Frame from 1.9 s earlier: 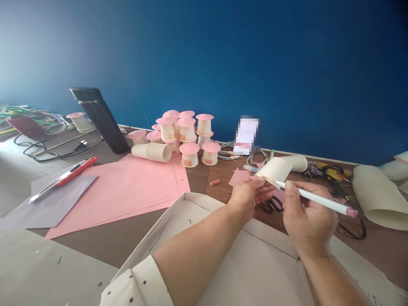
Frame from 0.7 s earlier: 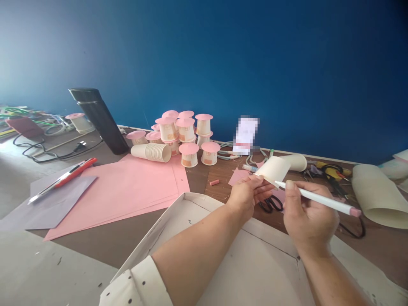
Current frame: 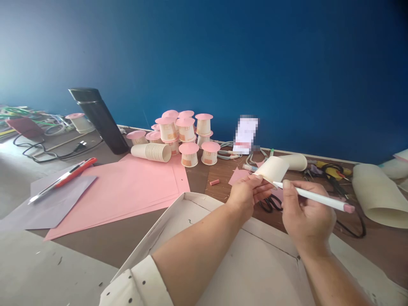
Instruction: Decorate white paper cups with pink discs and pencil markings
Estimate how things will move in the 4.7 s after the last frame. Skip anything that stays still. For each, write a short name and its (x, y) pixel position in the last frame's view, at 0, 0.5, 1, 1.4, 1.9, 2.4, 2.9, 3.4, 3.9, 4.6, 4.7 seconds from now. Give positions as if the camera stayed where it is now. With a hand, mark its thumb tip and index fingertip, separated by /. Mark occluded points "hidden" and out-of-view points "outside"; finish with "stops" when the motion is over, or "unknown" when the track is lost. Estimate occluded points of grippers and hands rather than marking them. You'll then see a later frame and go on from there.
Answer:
left hand: (262, 177)/(264, 177) (261, 177)/(264, 177) (268, 176)/(269, 179) (268, 177)/(268, 179) (272, 177)/(269, 181) (267, 177)/(266, 177) stops

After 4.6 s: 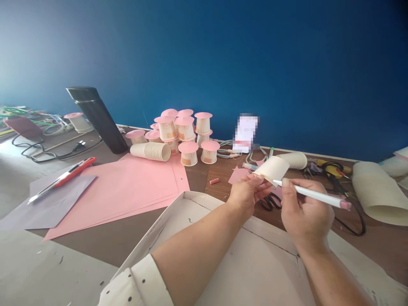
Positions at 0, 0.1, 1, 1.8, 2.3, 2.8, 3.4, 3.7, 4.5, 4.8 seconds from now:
white marker with pink end: (312, 194) (311, 194) (317, 195) (312, 193) (311, 194) (314, 195) (323, 196) (318, 195) (310, 192) (308, 192)
left hand: (264, 175)/(264, 176) (264, 175)/(263, 176) (262, 174)/(263, 175) (264, 175)/(264, 176) (264, 175)/(264, 178) (263, 175)/(264, 177) (254, 173)/(259, 172) (258, 173)/(261, 173) stops
right hand: (284, 181)/(287, 183) (284, 181)/(287, 183) (289, 180)/(291, 182) (285, 181)/(288, 182) (284, 181)/(287, 183) (288, 181)/(289, 181) (295, 180)/(296, 180) (288, 181)/(290, 180) (284, 181)/(284, 181) (282, 181)/(285, 182)

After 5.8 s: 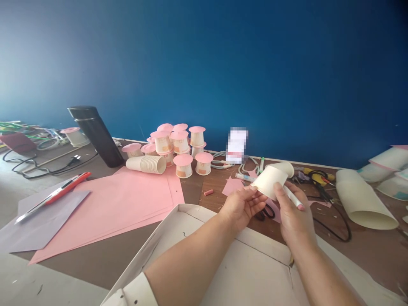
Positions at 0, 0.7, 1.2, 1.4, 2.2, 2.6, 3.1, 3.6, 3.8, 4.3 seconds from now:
white paper cup: (270, 182) (272, 180) (272, 178) (269, 179) (251, 169) stops
white marker with pink end: (293, 197) (290, 194) (289, 194) (286, 194) (304, 182) (282, 191) (275, 190) stops
left hand: (255, 188)/(258, 190) (271, 190)/(269, 187) (273, 191)/(273, 189) (272, 190)/(271, 194) (253, 177)/(253, 181) (251, 176)/(250, 179) (253, 178)/(253, 182) stops
right hand: (275, 184)/(280, 180) (275, 180)/(278, 181) (274, 178)/(279, 181) (271, 181)/(277, 182) (289, 170)/(282, 167) (265, 184)/(263, 177) (260, 184)/(259, 180) stops

